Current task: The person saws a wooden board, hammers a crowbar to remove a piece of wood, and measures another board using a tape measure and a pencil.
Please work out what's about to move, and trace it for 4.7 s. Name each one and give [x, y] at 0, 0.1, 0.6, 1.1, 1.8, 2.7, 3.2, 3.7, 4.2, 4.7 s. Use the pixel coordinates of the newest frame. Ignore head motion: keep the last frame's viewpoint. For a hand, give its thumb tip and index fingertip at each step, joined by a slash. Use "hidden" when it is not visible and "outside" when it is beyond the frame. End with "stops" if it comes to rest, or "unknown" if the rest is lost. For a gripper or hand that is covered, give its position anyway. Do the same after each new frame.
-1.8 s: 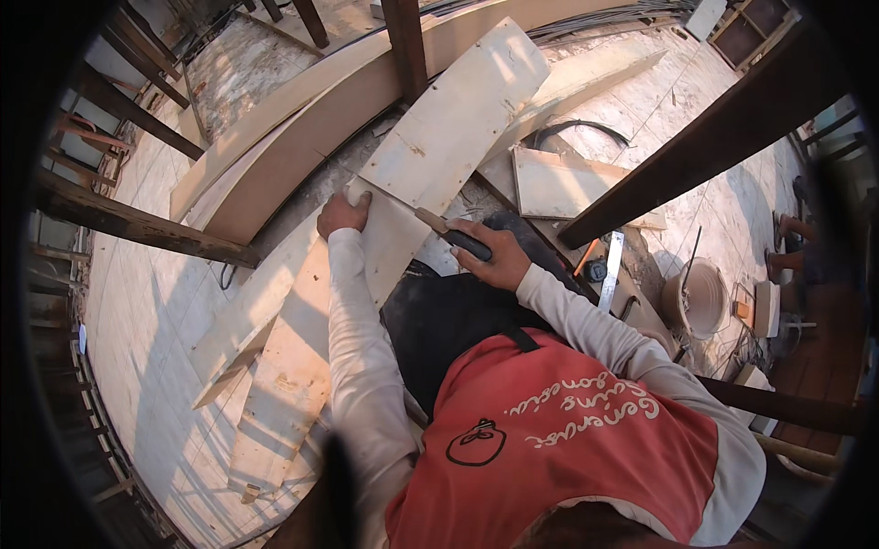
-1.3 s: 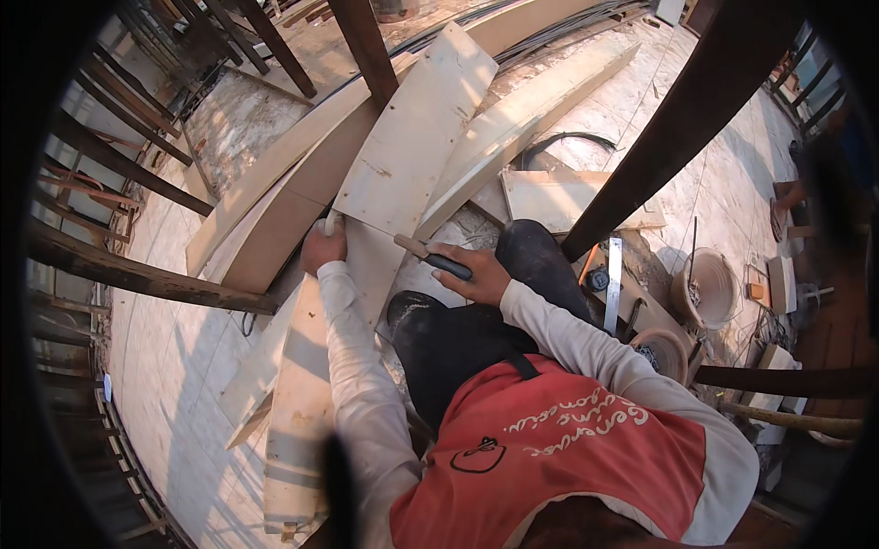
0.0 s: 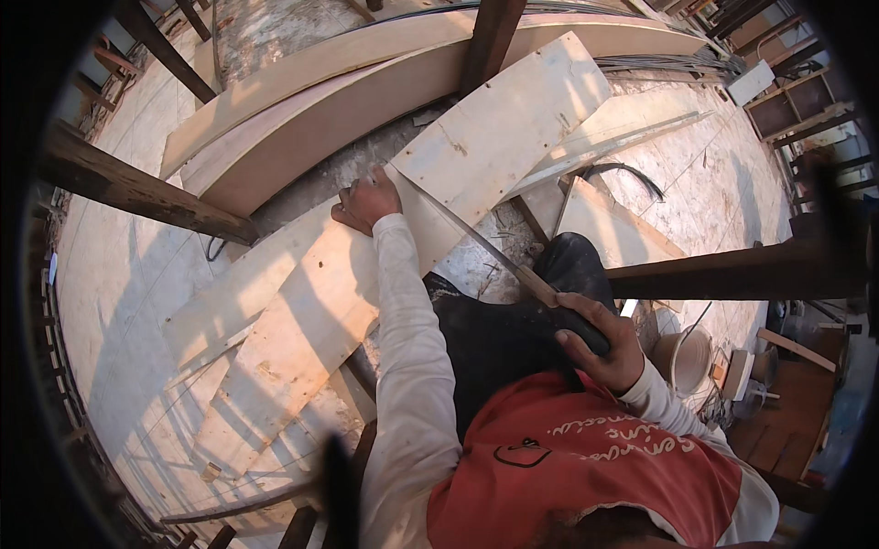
handsaw with black grip: [503, 261] [531, 281] [533, 284] [540, 291] [453, 206] [470, 220] [459, 212] [457, 206] [455, 203] [461, 212]
long pale wooden board: [305, 323] [307, 317] [312, 317] [312, 316] [311, 315] [317, 307] stops
right hand: [565, 342]/[566, 300] [596, 374]/[601, 334] [601, 382]/[602, 344] [606, 386]/[608, 351] [497, 273]/[496, 234] [515, 287]/[513, 251] [505, 280]/[504, 244] [500, 277]/[498, 244] [489, 259]/[489, 225] [504, 276]/[500, 238]

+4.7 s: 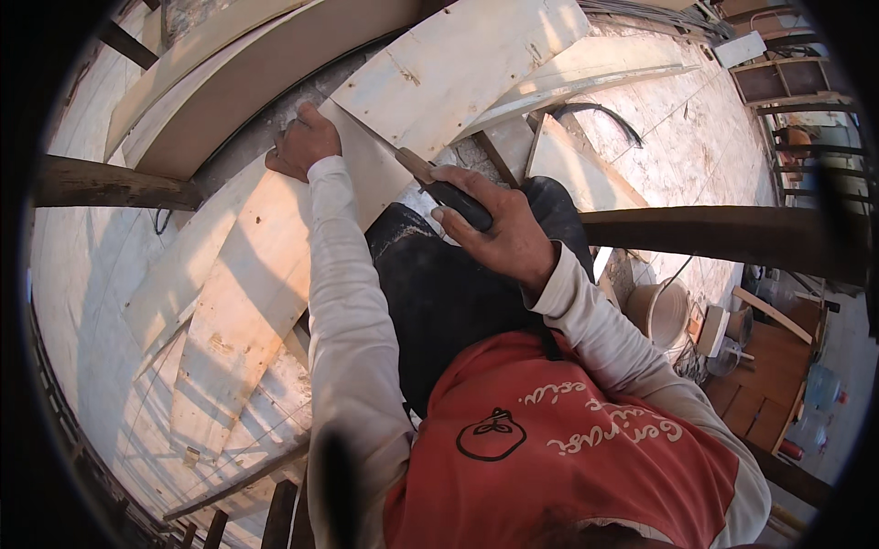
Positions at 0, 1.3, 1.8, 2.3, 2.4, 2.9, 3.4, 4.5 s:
handsaw with black grip: [397, 151] [453, 207] [438, 191] [431, 186] [390, 146] [385, 147] [395, 160] [386, 161]
long pale wooden board: [258, 274] [259, 275] [259, 271] [260, 269] [256, 267] [253, 272] [251, 280] [235, 274]
left hand: [298, 103]/[303, 122] [301, 112]/[305, 127] [307, 111]/[313, 125] [306, 110]/[310, 126] [301, 104]/[304, 120] [303, 104]/[307, 120] [308, 106]/[308, 120] [383, 191]/[343, 165]
right hand: [452, 223]/[446, 178] [524, 297]/[518, 255] [507, 278]/[503, 238] [493, 267]/[489, 223] [435, 209]/[427, 168] [431, 211]/[428, 172] [441, 223]/[439, 185] [431, 226]/[429, 186]

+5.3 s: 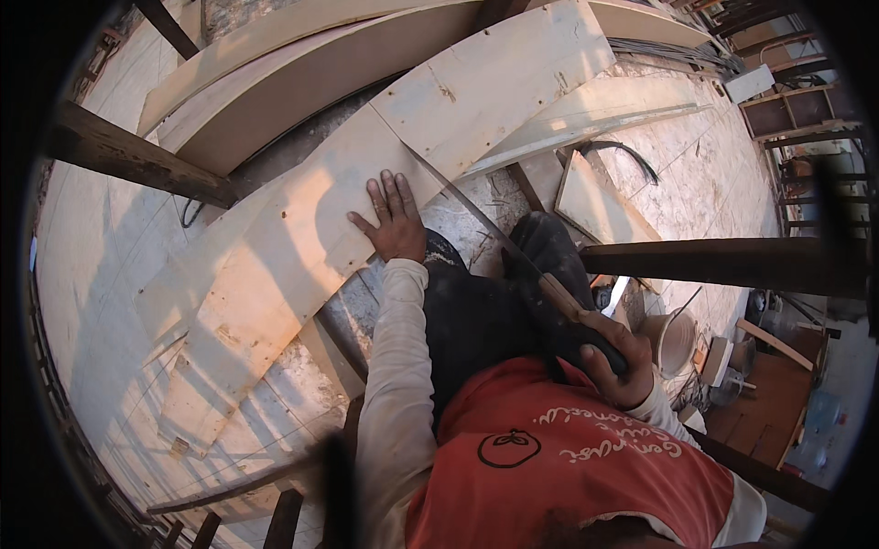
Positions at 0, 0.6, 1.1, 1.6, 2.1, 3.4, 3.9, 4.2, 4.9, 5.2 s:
handsaw with black grip: [511, 247] [526, 257] [523, 257] [516, 252] [505, 241] [522, 259] [531, 266] [461, 175] [525, 264] [461, 184]
right hand: [587, 353]/[586, 319] [596, 356]/[591, 323] [591, 348]/[586, 316] [583, 340]/[576, 309] [566, 325]/[562, 293] [592, 345]/[587, 314] [599, 355]/[595, 322] [492, 220]/[489, 184] [593, 351]/[586, 322] [495, 238]/[492, 204]

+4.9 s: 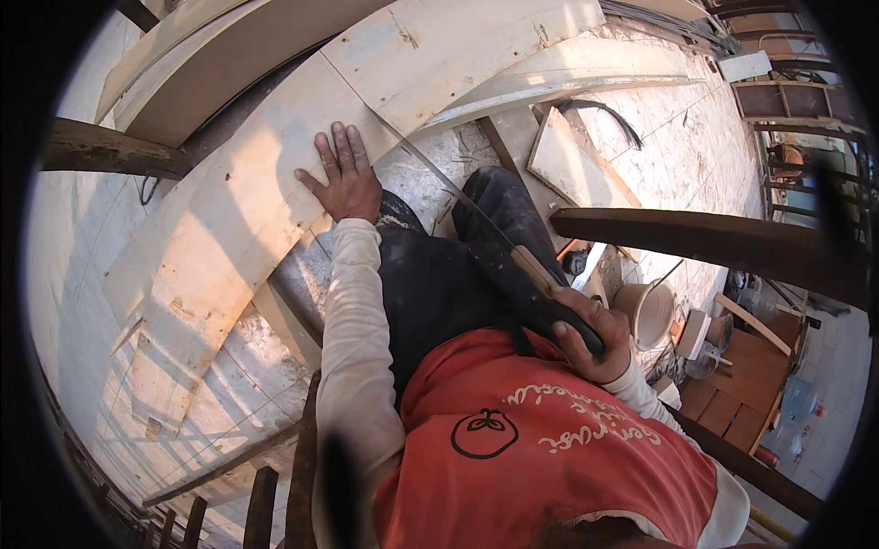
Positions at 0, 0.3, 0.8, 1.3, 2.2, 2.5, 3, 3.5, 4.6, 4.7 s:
handsaw with black grip: [488, 220] [416, 127] [409, 126] [423, 143] [434, 148] [507, 245] [497, 235] [486, 218] [515, 246] [522, 250]
right hand: [564, 324]/[556, 290] [454, 189]/[452, 150] [448, 198]/[445, 162] [472, 223]/[467, 183] [482, 229]/[479, 193] [579, 342]/[572, 311] [562, 325]/[557, 293] [544, 301]/[539, 267] [556, 306]/[547, 272] [585, 332]/[573, 304]

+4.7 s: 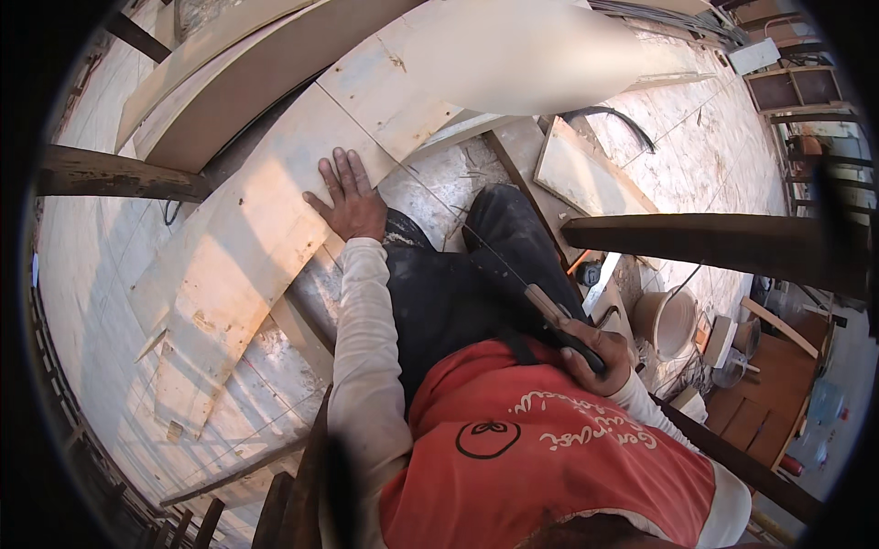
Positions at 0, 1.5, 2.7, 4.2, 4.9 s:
handsaw with black grip: [503, 261] [493, 248] [487, 233] [587, 181] [613, 173]
long pale wooden board: hidden [244, 259] [244, 253] [224, 236] [224, 236]
short pale wooden board piece: [434, 66] [434, 66] [434, 66] [476, 50] [121, 123]
right hand: [576, 344]/[558, 315] [554, 336]/[551, 301] [560, 314]/[557, 277] [638, 290]/[629, 253] [668, 329]/[668, 277]

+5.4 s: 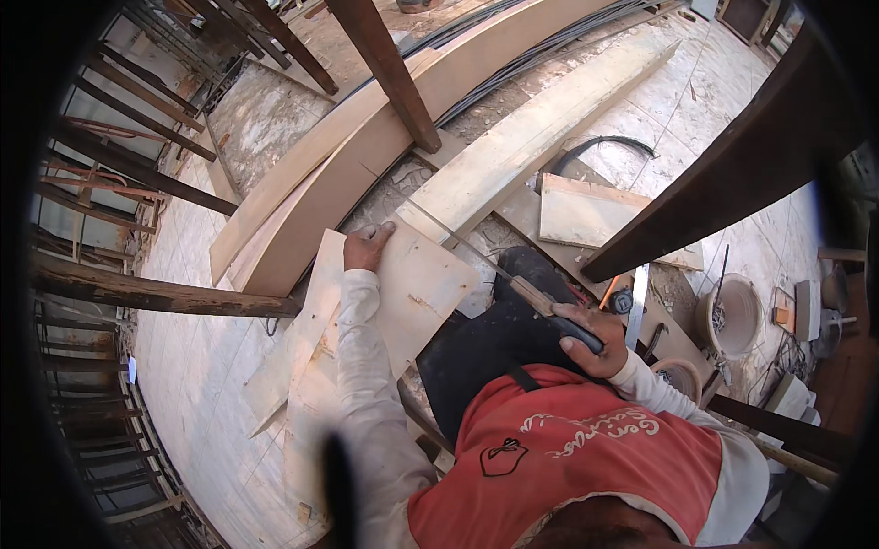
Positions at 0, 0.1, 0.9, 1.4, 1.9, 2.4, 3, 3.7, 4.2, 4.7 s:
handsaw with black grip: [494, 266] [503, 268] [499, 253] [508, 254] [504, 260] [497, 263] [505, 277] [438, 243] [463, 196] [448, 213]
short pale wooden board piece: [398, 309] [413, 301] [443, 279] [453, 277] [453, 289] [442, 299] [437, 303] [442, 299] [445, 296] [390, 360]
left hand: [391, 222]/[385, 239] [406, 228]/[398, 241] [396, 225]/[389, 239] [396, 236]/[391, 247] [386, 242]/[380, 251] [372, 250]/[369, 261] [361, 251]/[360, 261] [379, 252]/[377, 268] [402, 284]/[382, 279] [457, 369]/[436, 352]
right hand: [567, 342]/[559, 307] [563, 342]/[556, 309] [549, 344]/[541, 305] [560, 348]/[546, 310] [548, 345]/[535, 308] [545, 350]/[531, 314] [554, 358]/[537, 322] [465, 302]/[446, 270] [492, 266]/[480, 237] [482, 354]/[451, 310]

